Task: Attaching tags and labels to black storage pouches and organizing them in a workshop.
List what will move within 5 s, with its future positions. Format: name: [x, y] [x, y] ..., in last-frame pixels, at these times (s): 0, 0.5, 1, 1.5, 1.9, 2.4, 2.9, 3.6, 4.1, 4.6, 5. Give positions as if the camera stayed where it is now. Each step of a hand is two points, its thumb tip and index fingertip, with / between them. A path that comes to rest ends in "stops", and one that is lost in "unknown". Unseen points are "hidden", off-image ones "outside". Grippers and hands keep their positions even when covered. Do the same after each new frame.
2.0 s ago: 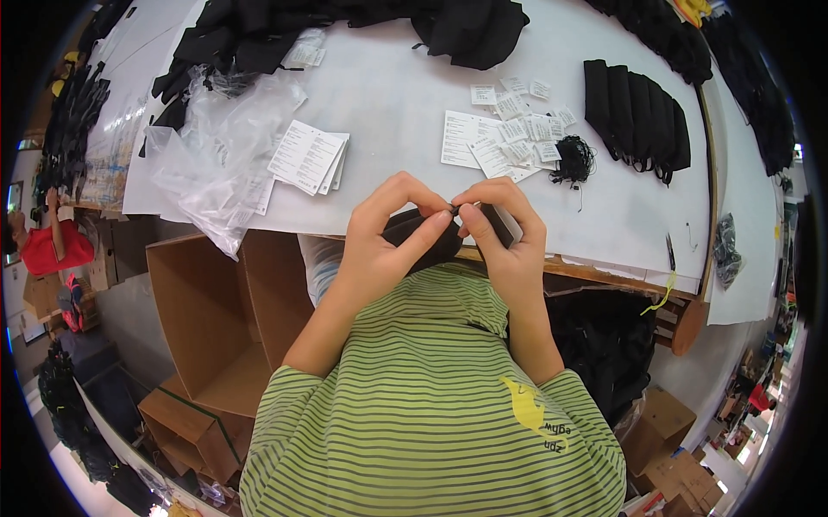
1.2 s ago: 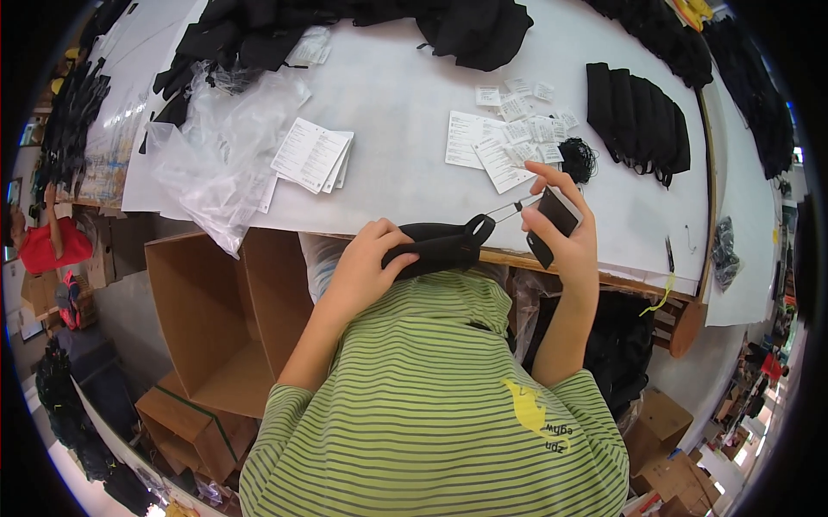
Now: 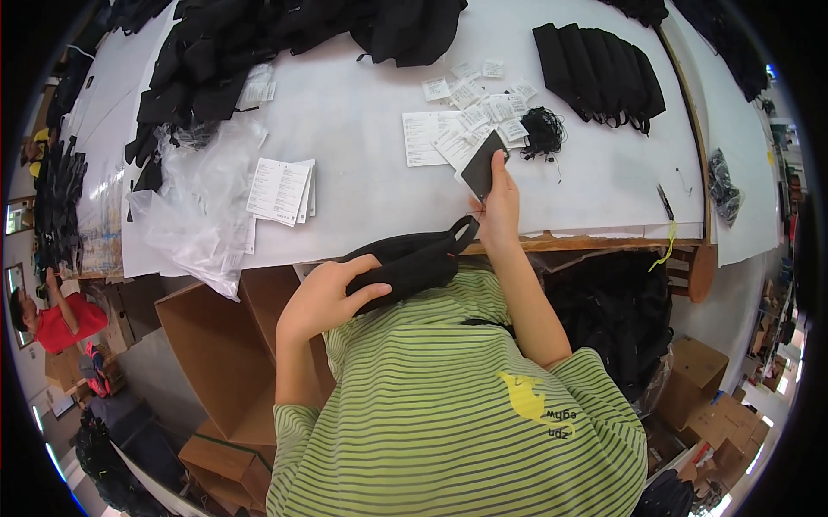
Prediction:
black zippered pouch: [404, 265] [445, 255] [457, 277] [446, 273] [487, 199] [376, 175] [403, 195] [423, 222] [418, 221] [376, 204] [365, 203]
black hang tag with string: [484, 165] [449, 225] hidden hidden hidden hidden hidden hidden hidden hidden hidden
left hand: [389, 288]/[378, 275] [436, 259]/[437, 239] [452, 289]/[454, 268] [444, 99]/[442, 90] [460, 95]/[453, 81] [375, 202]/[402, 146] [398, 188]/[403, 166] [422, 207]/[425, 191] [421, 202]/[425, 191] [362, 175]/[386, 178] [353, 173]/[366, 191]
right hand: [499, 150]/[480, 166] [448, 244]/[477, 244] [474, 280]/[479, 271] [482, 299]/[486, 281] [524, 243]/[529, 228] [441, 228]/[444, 211] [469, 182]/[451, 174] [471, 140]/[467, 127] [469, 146]/[477, 140] [414, 262]/[410, 249] [399, 291]/[397, 276]

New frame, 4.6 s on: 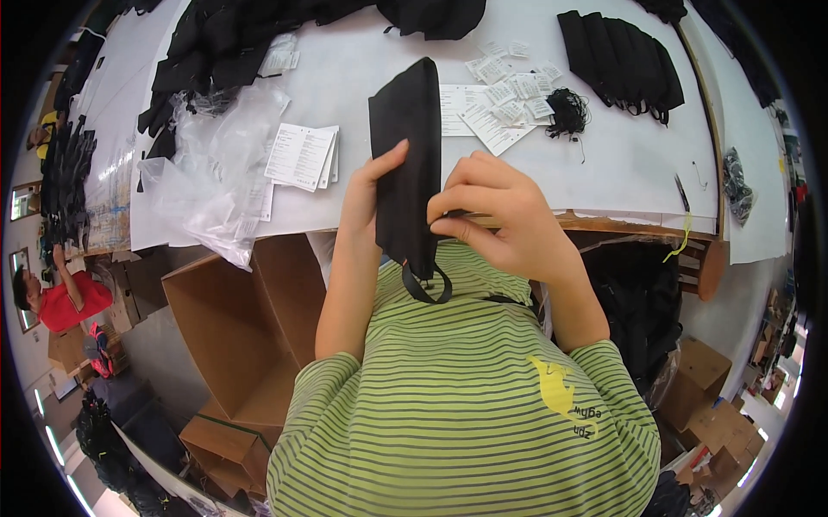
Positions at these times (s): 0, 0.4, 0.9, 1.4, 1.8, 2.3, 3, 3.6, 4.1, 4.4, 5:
black zippered pouch: [406, 168] [394, 168] [394, 169] [403, 170] [387, 162] [372, 158] [370, 163] [372, 161] [423, 131] [480, 138] [693, 57]
left hand: [389, 142]/[414, 146] [380, 139]/[394, 157] [379, 140]/[399, 147] [381, 141]/[405, 141] [377, 139]/[391, 133] [356, 139]/[360, 129] [345, 145]/[366, 142] [347, 143]/[365, 139] [373, 144]/[385, 124] [404, 153]/[390, 130] [392, 177]/[394, 173]
right hand: [446, 225]/[444, 211] [429, 256]/[429, 239] [430, 258]/[432, 241] [439, 225]/[446, 216] [433, 211]/[429, 202] [428, 220]/[424, 214] [418, 225]/[423, 219] [428, 227]/[424, 218] [467, 185]/[469, 154] [509, 170]/[509, 146] [704, 93]/[698, 93]

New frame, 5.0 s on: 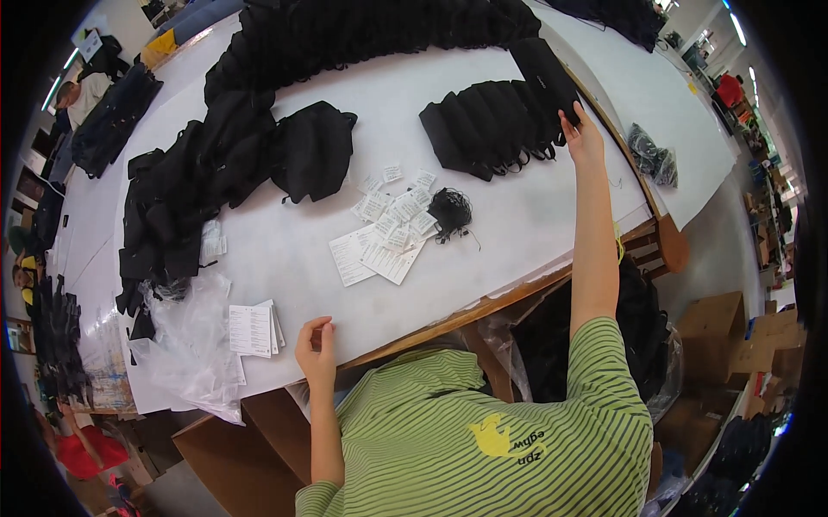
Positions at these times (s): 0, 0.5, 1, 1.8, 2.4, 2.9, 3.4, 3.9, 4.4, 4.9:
black zippered pouch: [546, 78] [543, 105] [532, 114] stops
black and white hang tag cards: hidden hidden hidden hidden [237, 327] [297, 335] [321, 343] [324, 342] [329, 337] [337, 359]
left hand: [328, 325]/[329, 321] [331, 323]/[331, 319] [329, 327]/[330, 323] [303, 326]/[301, 320] [245, 332]/[226, 327] [317, 334]/[281, 312] [326, 335]/[319, 330] [331, 334]/[322, 326] [337, 340]/[328, 324] [333, 355]/[332, 339]
right hand: [574, 102]/[571, 104] [550, 114]/[553, 127] [541, 116]/[548, 124] [479, 230]/[485, 228] [442, 142]/[434, 115] [351, 292]/[335, 262] [337, 324]/[321, 291] [343, 321]/[332, 288] [347, 325]/[345, 314] [352, 329]/[349, 320]

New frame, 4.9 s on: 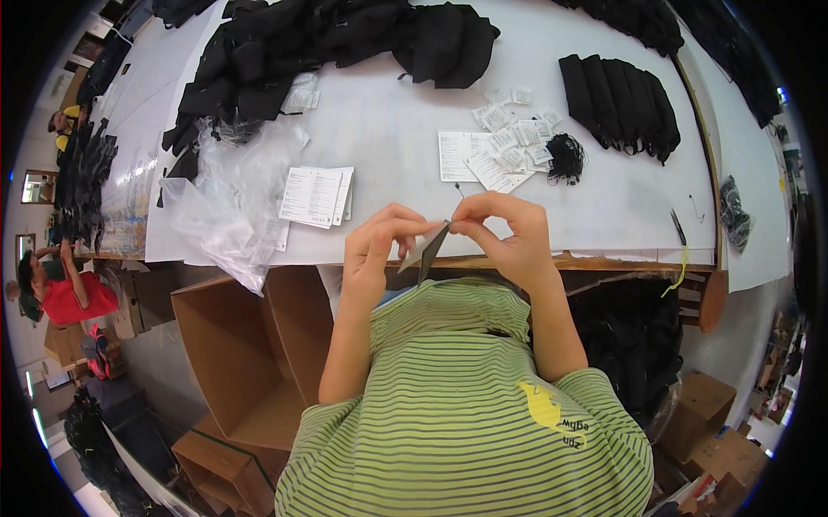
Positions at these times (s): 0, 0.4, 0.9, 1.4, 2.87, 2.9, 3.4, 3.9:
black and white hang tag cards: [428, 248] [431, 268] [478, 212] [494, 242] [481, 233] [484, 232] [491, 234] hidden
black zippered pouch: hidden hidden hidden hidden [385, 143] [399, 156] [430, 163] [421, 166]
black zippered pouch: hidden hidden hidden [453, 19] [435, 91] stops
left hand: [425, 242]/[431, 225] [437, 231]/[437, 231] [459, 86]/[455, 44] [424, 49]/[411, 18] [402, 190]/[376, 159] [418, 186]/[397, 156] [433, 228]/[442, 212] [424, 241]/[421, 232]
right hand: [459, 222]/[462, 210] [454, 236]/[455, 230] [498, 219]/[498, 224] [513, 236]/[511, 239] [505, 226]/[503, 230] [505, 226]/[502, 230] [506, 230]/[506, 230] [445, 240]/[443, 229]

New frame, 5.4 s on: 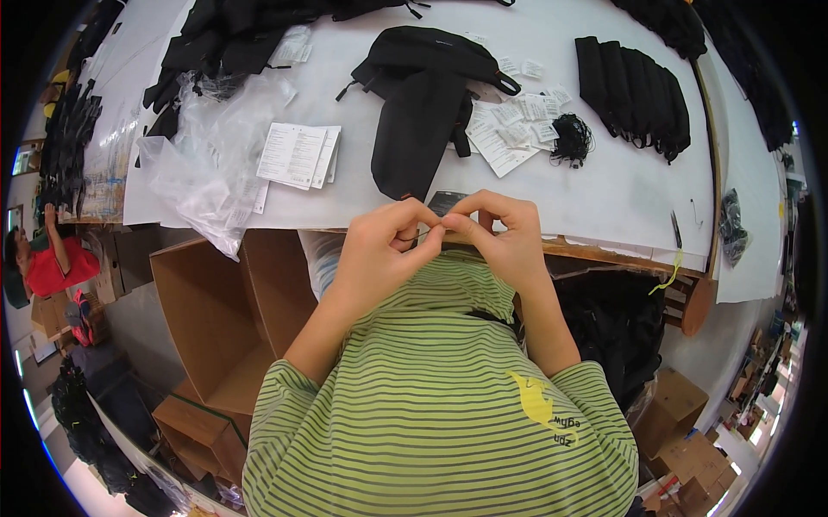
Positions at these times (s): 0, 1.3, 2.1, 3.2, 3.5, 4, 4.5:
black and white hang tag cards: [448, 204] [528, 233] [569, 219] [571, 166] [547, 166] hidden hidden
black zippered pouch: [414, 136] [446, 165] [440, 168] [445, 235] [451, 232] [463, 260] [467, 259]
left hand: [435, 234]/[429, 229] [421, 173]/[431, 159] [418, 189]/[426, 158] [428, 254]/[414, 239] [432, 253]/[420, 240] [444, 267]/[448, 255] [494, 137]/[511, 119]
right hand: [447, 219]/[452, 217] [544, 213]/[550, 192] [539, 223]/[561, 191] [588, 173]/[563, 170] [558, 163]/[554, 182] [469, 274]/[478, 267] [497, 292]/[503, 279]

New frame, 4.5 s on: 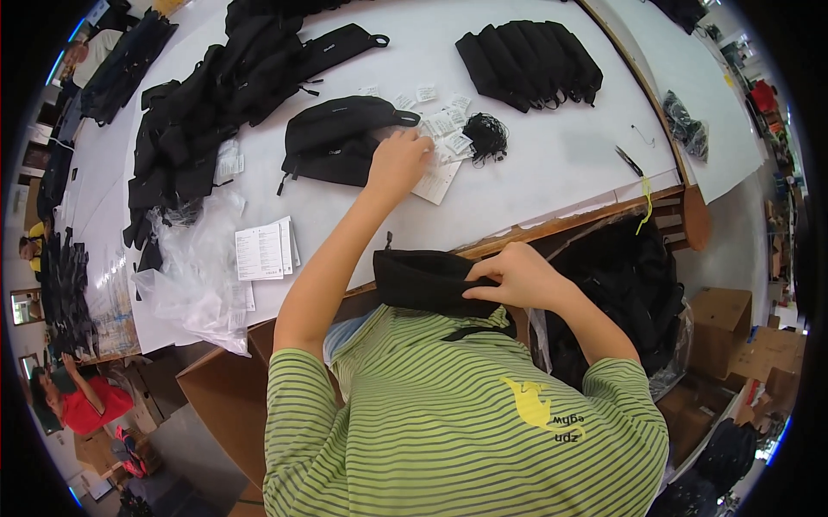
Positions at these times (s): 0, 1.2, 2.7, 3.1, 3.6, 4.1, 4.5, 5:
black zippered pouch: [433, 282] [450, 212] [389, 243] [371, 235] [389, 241] [348, 230] [369, 204] [407, 211]
left hand: [422, 166]/[430, 143] [431, 195]/[425, 183] [393, 239]/[394, 215] [370, 227]/[382, 211] [383, 217]/[395, 209] [335, 209]/[356, 208] [316, 219]/[345, 193] [367, 230]/[356, 222]
right hand: [471, 300]/[474, 286] [478, 229]/[483, 221] [412, 185]/[411, 177] [400, 221]/[399, 211] [411, 216]/[413, 208] [396, 285]/[399, 273] [400, 266]/[395, 227] [453, 219]/[455, 202]

